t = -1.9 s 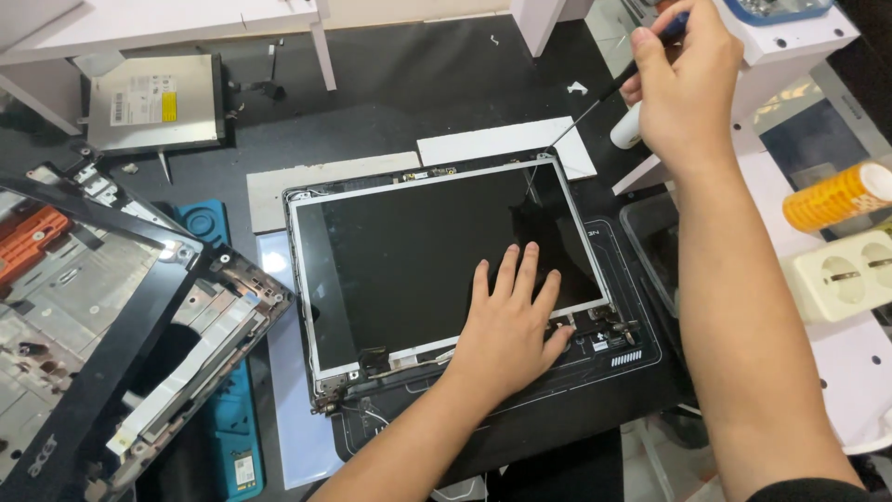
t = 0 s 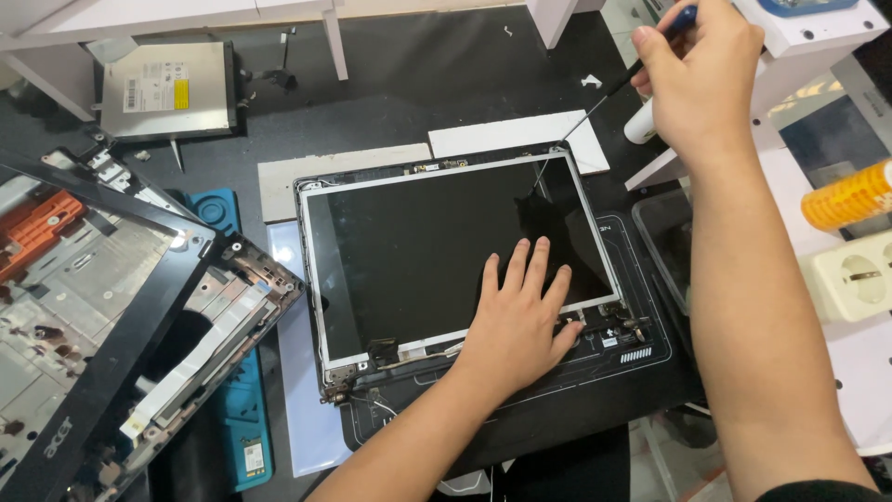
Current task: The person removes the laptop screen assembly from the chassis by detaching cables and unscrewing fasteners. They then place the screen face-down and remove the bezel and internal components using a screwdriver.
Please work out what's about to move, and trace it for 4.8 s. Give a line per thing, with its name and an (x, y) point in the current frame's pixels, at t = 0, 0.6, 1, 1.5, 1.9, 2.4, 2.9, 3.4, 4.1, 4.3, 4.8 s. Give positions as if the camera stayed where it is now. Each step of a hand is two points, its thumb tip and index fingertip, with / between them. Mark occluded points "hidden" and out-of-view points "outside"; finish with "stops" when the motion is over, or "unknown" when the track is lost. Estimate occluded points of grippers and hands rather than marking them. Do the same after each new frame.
right hand: (643, 34)/(656, 47) (640, 47)/(652, 39) (631, 30)/(649, 38) (625, 34)/(635, 41) (649, 54)/(649, 29) (618, 42)/(634, 28) (614, 42)/(632, 31) (647, 38)/(661, 35) (629, 56)/(624, 25) (628, 41)/(641, 27) (628, 53)/(641, 31)

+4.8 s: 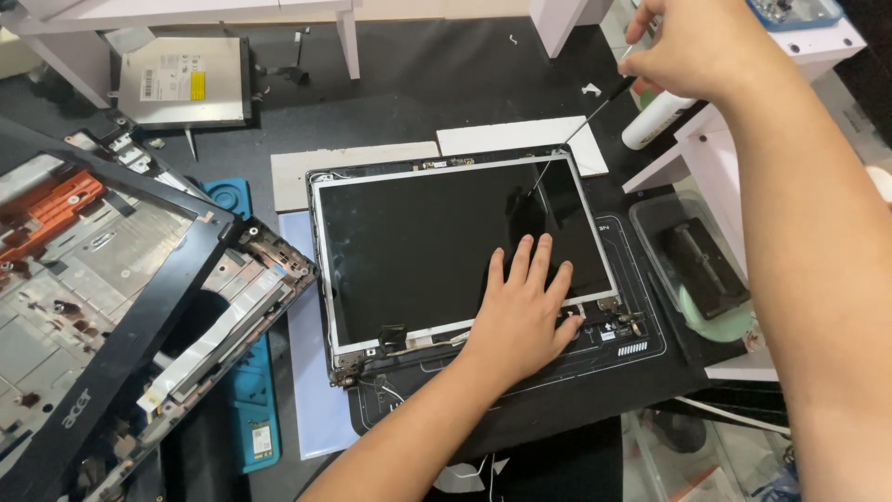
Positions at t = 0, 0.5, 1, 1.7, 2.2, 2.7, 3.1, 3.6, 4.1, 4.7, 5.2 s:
long screwdriver with black and blue handle: (623, 86) (636, 92) (628, 92) (631, 90) (629, 90) (620, 79) (627, 91) (605, 94) (494, 255) (502, 249) (493, 248)
left hand: (578, 321)/(565, 265) (572, 311)/(555, 263) (574, 312)/(553, 262) (575, 313)/(554, 262) (575, 313)/(553, 262) (574, 313)/(554, 262) (575, 313)/(553, 262) (566, 281)/(543, 237) (499, 232)/(522, 247) (513, 235)/(532, 250) (517, 240)/(528, 243)
right hand: (629, 66)/(641, 47) (648, 70)/(670, 60) (638, 71)/(654, 67) (642, 68)/(659, 64) (635, 69)/(658, 58) (620, 62)/(637, 49) (643, 76)/(657, 53) (639, 103)/(633, 110) (563, 203)/(564, 198) (564, 146)/(566, 147) (557, 159)/(554, 174)

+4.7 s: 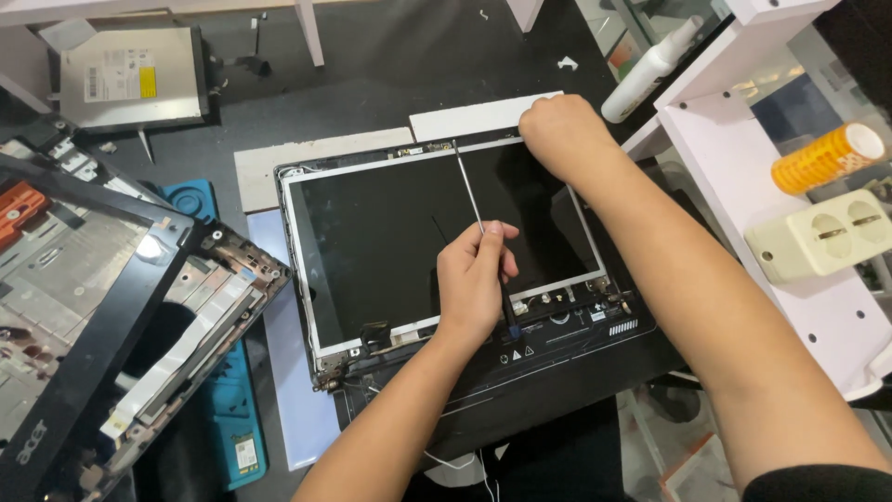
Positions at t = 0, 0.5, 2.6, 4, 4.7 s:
long screwdriver with black and blue handle: (486, 240) (477, 240) (615, 255) (655, 263) hidden
left hand: (496, 225)/(517, 239) (501, 230)/(512, 232) (200, 419)/(195, 426) (312, 407)/(300, 401) (426, 293)/(437, 279)
right hand: (543, 130)/(545, 131) (536, 145)/(534, 160) (633, 231)/(620, 241) (631, 276)/(633, 247) (603, 314)/(621, 297)

